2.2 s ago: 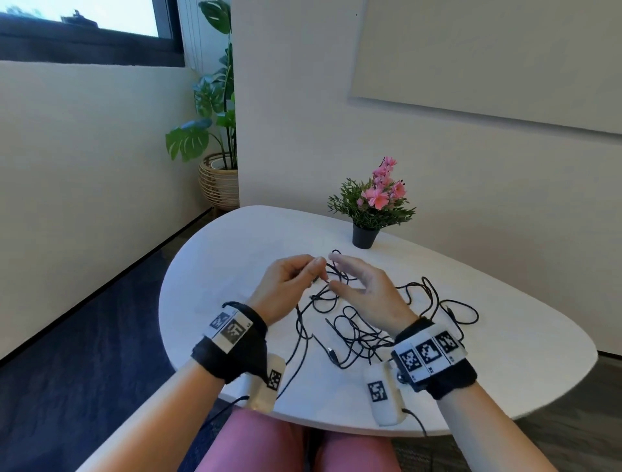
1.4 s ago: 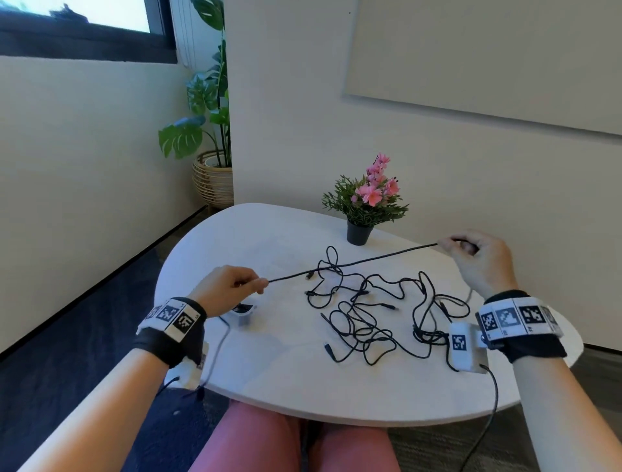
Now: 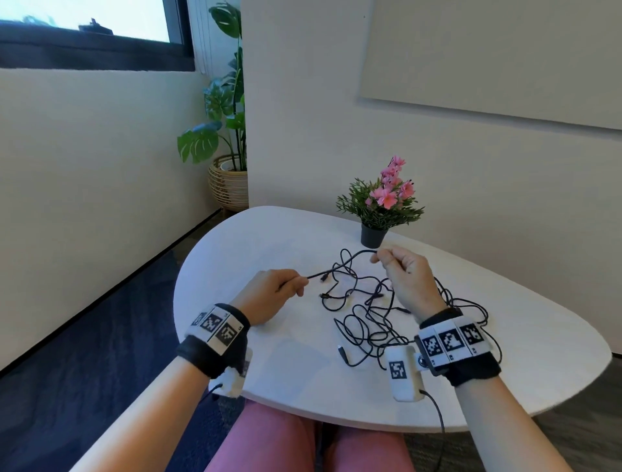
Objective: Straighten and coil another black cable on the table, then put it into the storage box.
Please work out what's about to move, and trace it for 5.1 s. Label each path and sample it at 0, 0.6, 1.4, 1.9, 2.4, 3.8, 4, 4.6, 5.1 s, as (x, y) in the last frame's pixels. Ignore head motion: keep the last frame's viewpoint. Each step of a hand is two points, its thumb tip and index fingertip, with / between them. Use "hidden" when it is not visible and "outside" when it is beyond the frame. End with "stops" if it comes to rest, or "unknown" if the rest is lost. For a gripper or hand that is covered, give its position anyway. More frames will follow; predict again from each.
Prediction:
black USB cable: (345, 261) (332, 261) (310, 302) (335, 275) (299, 286) (290, 310) (316, 296) (288, 262) (297, 283)
left hand: (304, 277)/(300, 297) (287, 245)/(296, 266) (295, 245)/(295, 259) (326, 276)/(327, 299) (275, 241)/(288, 252) (274, 236)/(282, 251) (311, 263)/(310, 296) (275, 234)/(302, 242) (294, 254)/(291, 265)
right hand: (381, 248)/(371, 259) (373, 267)/(363, 277) (325, 299)/(332, 321) (353, 270)/(352, 289) (317, 315)/(306, 324) (329, 324)/(325, 329) (345, 288)/(340, 289) (339, 289)/(328, 297) (320, 295)/(317, 298)

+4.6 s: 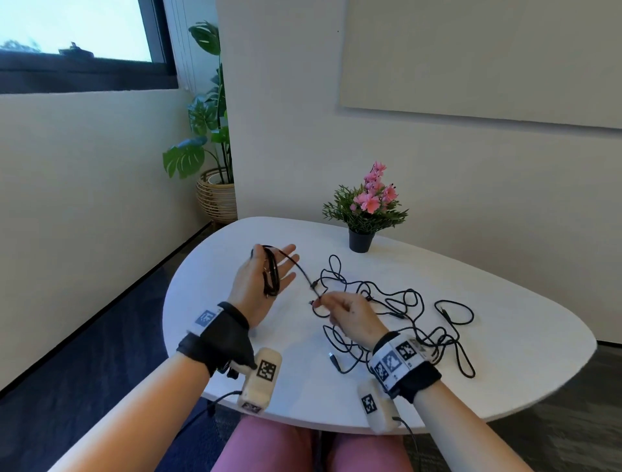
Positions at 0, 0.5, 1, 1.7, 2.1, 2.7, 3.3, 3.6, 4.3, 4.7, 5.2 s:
black USB cable: (273, 272) (282, 292) (285, 283) (259, 265) (287, 303) (268, 281) (262, 268) (257, 267) (239, 282) (263, 285) (276, 301)
left hand: (258, 245)/(285, 251) (278, 264)/(277, 275) (297, 276)/(304, 294) (248, 241)/(263, 255) (287, 271)/(295, 315) (280, 268)/(292, 278) (253, 251)/(280, 252) (247, 249)/(263, 254) (228, 237)/(241, 246) (256, 256)/(275, 277) (264, 264)/(297, 298)
right hand: (325, 295)/(315, 304) (305, 302)/(302, 305) (318, 270)/(320, 275) (284, 320)/(285, 336) (292, 293)/(297, 292) (316, 265)/(313, 284) (309, 282)/(298, 294) (288, 301)/(280, 312) (279, 334)/(273, 341) (289, 269)/(288, 267) (285, 276)/(281, 274)

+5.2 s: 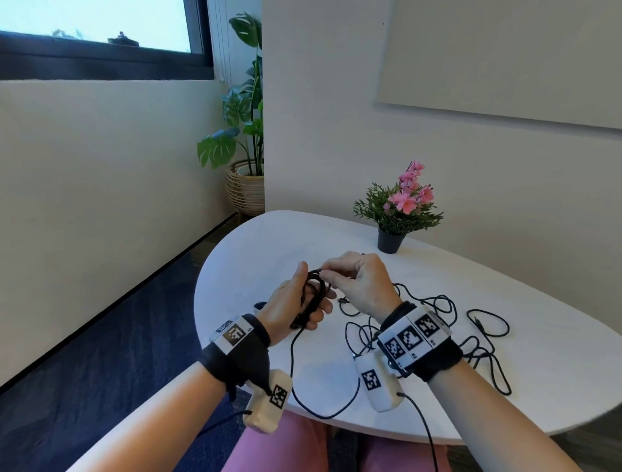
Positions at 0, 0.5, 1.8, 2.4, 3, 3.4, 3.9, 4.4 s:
black USB cable: (313, 296) (319, 302) (291, 274) (339, 299) (306, 277) (287, 263) (332, 308) (312, 284)
left hand: (302, 258)/(333, 294) (320, 257)/(339, 299) (279, 244)/(303, 262) (360, 298)/(357, 319) (300, 250)/(325, 264) (295, 249)/(297, 263) (357, 314)/(350, 328) (317, 257)/(335, 275)
right hand: (323, 272)/(319, 269) (322, 279)/(311, 269) (336, 328)/(336, 338) (351, 288)/(344, 285) (347, 316)/(332, 318) (326, 336)/(307, 326) (338, 291)/(332, 290) (350, 288)/(343, 272)

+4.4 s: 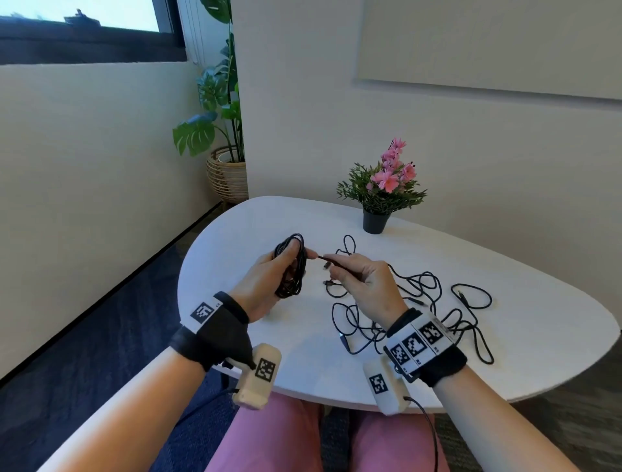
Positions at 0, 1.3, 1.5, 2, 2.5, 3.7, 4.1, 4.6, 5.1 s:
black USB cable: (293, 267) (304, 268) (302, 269) (309, 271) (311, 273) (307, 267) (304, 260) (315, 263) (323, 272)
left hand: (296, 239)/(315, 256) (299, 244)/(307, 250) (302, 236)/(308, 251) (301, 243)/(312, 249) (303, 243)/(314, 252) (295, 229)/(309, 227) (287, 224)/(305, 224) (300, 236)/(315, 234) (310, 271)/(324, 246)
right hand: (332, 268)/(324, 252) (311, 255)/(309, 251) (305, 269)/(309, 264) (320, 255)/(322, 255) (325, 255)/(326, 255) (355, 248)/(348, 242) (316, 274)/(307, 243) (310, 278)/(323, 285) (328, 284)/(337, 285)

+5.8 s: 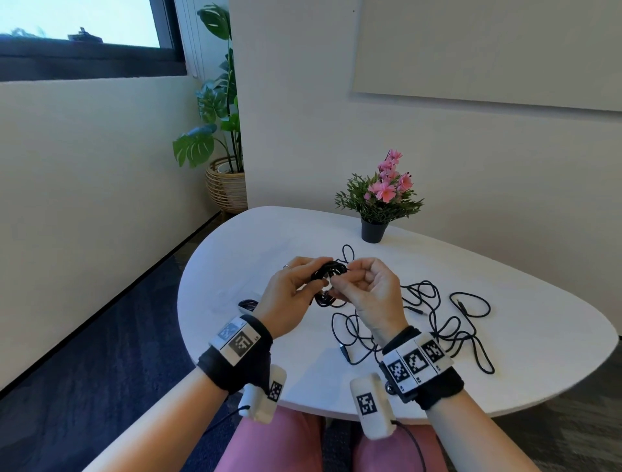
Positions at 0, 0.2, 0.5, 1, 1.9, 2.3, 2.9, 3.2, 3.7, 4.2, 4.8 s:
black USB cable: (328, 280) (331, 284) (328, 291) (325, 298) (321, 294) (324, 300) (329, 287) (325, 288) (325, 287) (331, 311) (332, 308)
left hand: (319, 282)/(333, 259) (318, 281)/(335, 261) (320, 287)/(338, 266) (316, 288)/(326, 260) (315, 284)/(320, 259) (317, 288)/(328, 267) (319, 283)/(331, 259) (314, 285)/(324, 260) (319, 283)/(324, 256) (321, 303)/(336, 273) (320, 300)/(337, 275)
right hand: (332, 280)/(348, 268) (329, 278)/(343, 265) (333, 285)/(327, 258) (343, 281)/(329, 281) (338, 289)/(327, 281) (339, 303)/(342, 315) (337, 283)/(340, 287) (332, 291)/(329, 287) (333, 288)/(336, 283) (333, 323)/(332, 285) (340, 295)/(331, 291)

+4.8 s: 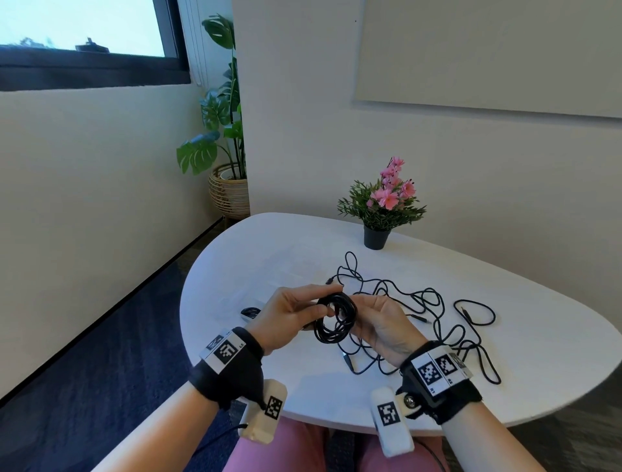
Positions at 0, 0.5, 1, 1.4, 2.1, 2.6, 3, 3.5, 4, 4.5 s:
black USB cable: (335, 317) (331, 316) (316, 298) (312, 305) (273, 285) (277, 294) (277, 303) stops
left hand: (323, 309)/(341, 284) (319, 310)/(330, 287) (306, 290)/(310, 269) (302, 299)/(302, 278) (239, 294)/(250, 286) (262, 288)/(272, 280) (264, 290)/(268, 295) (266, 299)/(267, 300) (266, 300)/(269, 300) (264, 301)/(276, 302)
right hand: (343, 304)/(334, 300) (358, 301)/(360, 291) (346, 307)/(338, 302) (318, 302)/(318, 293) (276, 280)/(276, 276) (275, 285)/(277, 282) (278, 295)/(282, 294) (280, 299)/(280, 293) (288, 306)/(284, 300) (282, 302)/(280, 296)

